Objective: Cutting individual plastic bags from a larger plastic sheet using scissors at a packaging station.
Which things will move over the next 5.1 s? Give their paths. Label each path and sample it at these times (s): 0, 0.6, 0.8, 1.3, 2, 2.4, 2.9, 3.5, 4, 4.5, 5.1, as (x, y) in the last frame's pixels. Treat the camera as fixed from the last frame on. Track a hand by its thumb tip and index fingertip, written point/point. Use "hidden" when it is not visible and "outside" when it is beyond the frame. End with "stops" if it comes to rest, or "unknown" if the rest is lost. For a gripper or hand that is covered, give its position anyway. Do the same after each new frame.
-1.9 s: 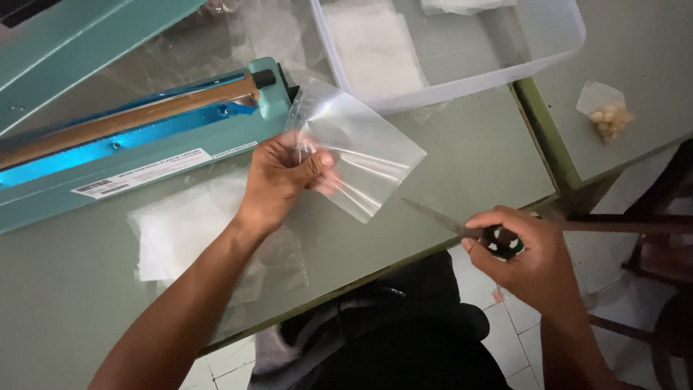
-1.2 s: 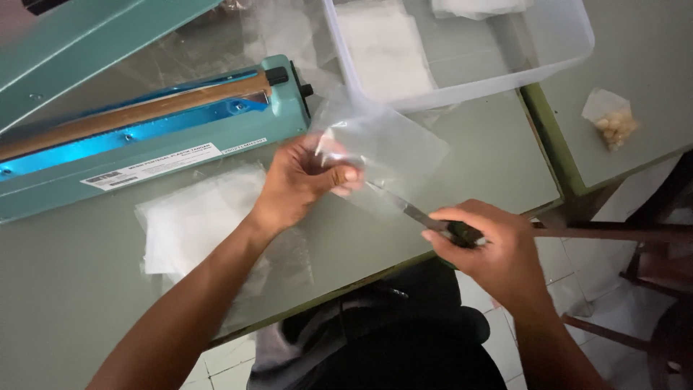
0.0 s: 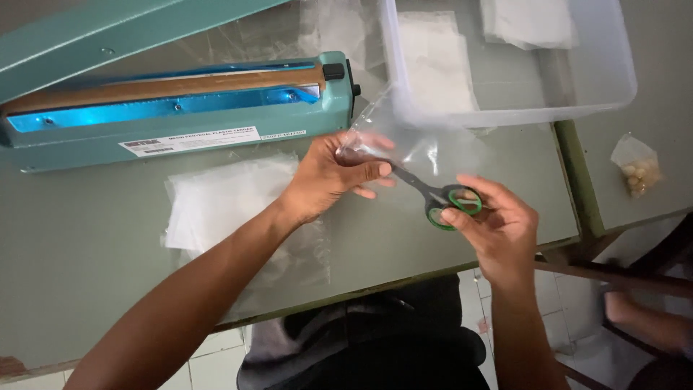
green-handled scissors: (424, 190) (403, 184) (404, 182) (404, 180) (402, 181) (401, 180) (487, 194) (459, 200) stops
clear plastic bag: (414, 149) (412, 152) (412, 154) (415, 158) (416, 158) (415, 157) (411, 143) (416, 162) (451, 55) (436, 62) hidden
left hand: (390, 170)/(390, 148) (377, 140)/(379, 120) (377, 140)/(382, 122) (384, 155)/(385, 146) (380, 154)/(387, 150) (379, 154)/(383, 161) (368, 142)/(372, 140) (386, 163)/(386, 153) (400, 217)/(368, 218) (399, 242)/(354, 241) (399, 271)/(366, 250)
right hand: (443, 216)/(462, 181) (420, 215)/(429, 185) (421, 214)/(431, 184) (422, 213)/(432, 184) (421, 217)/(428, 182) (422, 217)/(429, 183) (517, 205)/(517, 181) (438, 215)/(446, 144) (481, 49)/outside (462, 66)/(478, 19) (295, 202)/(300, 189)

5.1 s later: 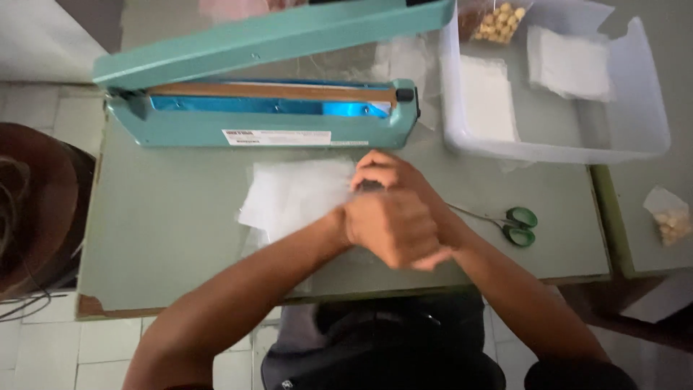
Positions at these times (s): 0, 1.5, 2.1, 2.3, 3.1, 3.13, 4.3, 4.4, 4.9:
green-handled scissors: (496, 221) (496, 221) (544, 258) (509, 261) (479, 226) (477, 224) (443, 225) (441, 224) (453, 211)
clear plastic bag: hidden (428, 173) (448, 192) (455, 194) (452, 195) (453, 196) (441, 194) stops
left hand: (452, 255)/(419, 240) (427, 159)/(420, 155) (436, 198)/(443, 193) (443, 200)/(449, 192) (430, 224)/(450, 204) (429, 224)/(450, 205) (438, 232)/(459, 208) (435, 231)/(462, 209) (432, 236)/(463, 213)
right hand: (351, 200)/(355, 190) (500, 224)/(512, 199) (536, 267)/(548, 258) (506, 275)/(513, 260) (495, 249)/(499, 227) (494, 247)/(499, 228) (453, 242)/(463, 240) (451, 245)/(464, 243) (467, 229)/(489, 249)

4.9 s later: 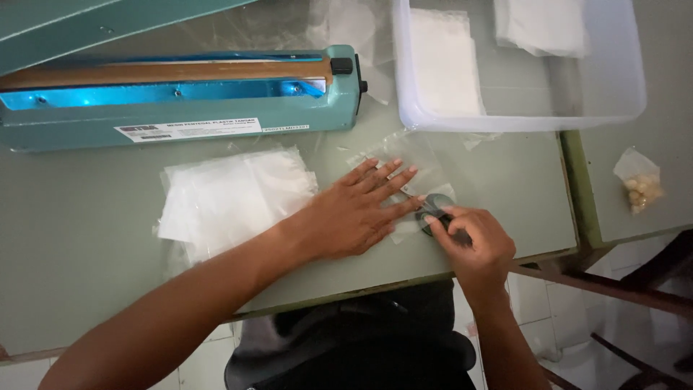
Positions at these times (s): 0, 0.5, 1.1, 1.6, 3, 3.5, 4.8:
green-handled scissors: (413, 198) (421, 197) (430, 191) (430, 185) (481, 195) stops
clear plastic bag: (403, 182) (406, 182) (409, 184) (410, 185) (488, 101) hidden hidden
left hand: (391, 228)/(423, 200) (391, 229)/(415, 189) (396, 233)/(414, 195) (395, 229)/(408, 198) (395, 200)/(392, 134) (413, 248)/(369, 243) (368, 144)/(382, 100)
right hand: (428, 216)/(452, 238) (432, 217)/(456, 244) (435, 215)/(458, 237) (438, 206)/(463, 229) (536, 79)/(538, 90) outside (416, 167)/(386, 167)

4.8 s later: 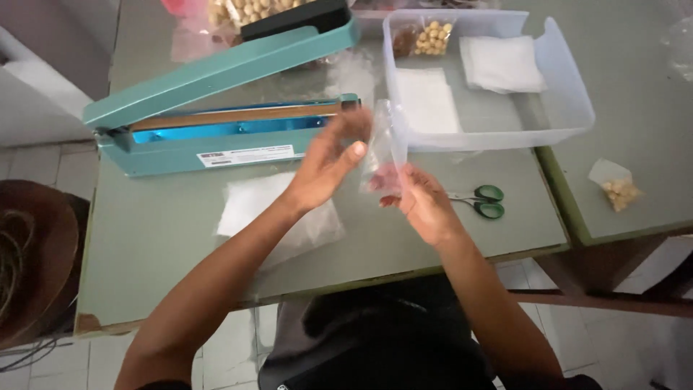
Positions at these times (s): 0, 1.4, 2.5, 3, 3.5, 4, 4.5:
green-handled scissors: (468, 199) (464, 177) (419, 204) (424, 199) (409, 206) (416, 201) (416, 199)
clear plastic bag: (384, 149) (385, 189) (397, 194) (395, 175) (404, 178) (413, 180) (412, 181)
left hand: (363, 142)/(371, 118) (383, 186)/(381, 187) (396, 198)/(397, 155) (392, 224)/(398, 200) (391, 228)/(412, 203) (392, 239)/(414, 206) (394, 237)/(411, 196)
right hand: (404, 169)/(384, 173) (464, 177)/(469, 174) (422, 209)/(415, 191) (442, 220)/(452, 196) (423, 225)/(425, 209) (428, 212)/(436, 203) (430, 217)/(438, 207)

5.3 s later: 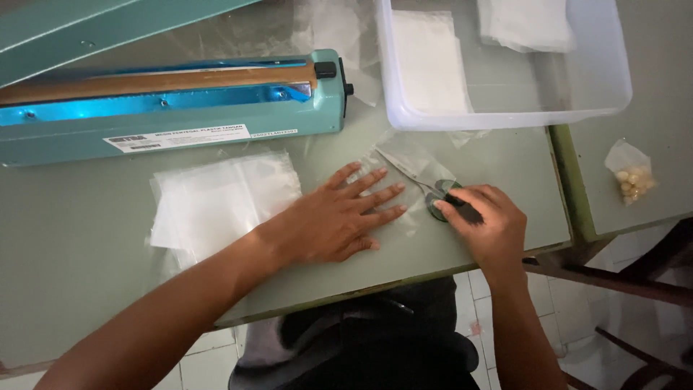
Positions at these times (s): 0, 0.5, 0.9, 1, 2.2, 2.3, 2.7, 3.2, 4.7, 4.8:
green-handled scissors: (421, 185) (411, 184) (404, 183) (403, 180) (401, 186) (400, 185) (397, 186) (418, 199) (497, 187) (497, 187)
clear plastic bag: (405, 180) (404, 180) (407, 181) (405, 181) (411, 196) (412, 196) (413, 198) (416, 196) (442, 63) (435, 68)
left hand: (378, 247)/(405, 210) (378, 246)/(406, 213) (377, 245)/(408, 213) (377, 246)/(408, 214) (376, 244)/(408, 215) (377, 245)/(410, 219) (376, 244)/(411, 223) (379, 244)/(409, 223) (382, 230)/(369, 232) (381, 240)/(374, 225)
right hand: (438, 202)/(450, 193) (426, 204)/(439, 194) (419, 205)/(430, 193) (417, 197)/(429, 188) (427, 208)/(430, 194) (427, 206)/(428, 193) (420, 202)/(424, 193) (450, 219)/(451, 205) (468, 35)/(461, 47) (444, 48)/(439, 45)

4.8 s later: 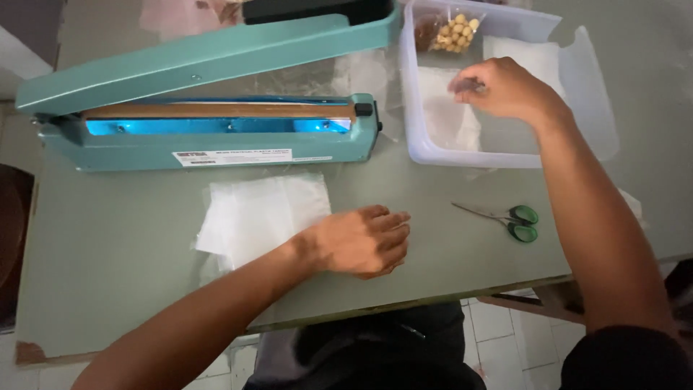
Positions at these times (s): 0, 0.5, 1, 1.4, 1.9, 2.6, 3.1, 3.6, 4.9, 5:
green-handled scissors: (501, 219) (501, 219) (501, 219) (501, 219) (501, 219) (495, 217) (512, 248) (458, 247) (416, 227) (420, 221)
clear plastic bag: hidden hidden hidden (296, 218) (411, 201) (396, 176) (408, 199) (430, 225) (411, 203) (410, 203)
left hand: (404, 255)/(396, 242) (400, 243)/(379, 257) (400, 258)/(389, 261) (400, 264)/(383, 272) (396, 224)/(369, 177) (395, 189)/(383, 175) (393, 202)/(401, 189) (415, 248)/(436, 234) (400, 255)/(427, 228) (399, 255)/(427, 231)
right hand: (458, 97)/(454, 94) (354, 166)/(347, 162) (314, 213)/(311, 185) (326, 209)/(324, 191) (447, 187)/(455, 183) (506, 232)/(504, 210) (518, 261)/(519, 246) (472, 264)/(477, 254) (428, 243)/(446, 247) (435, 238)/(455, 246)

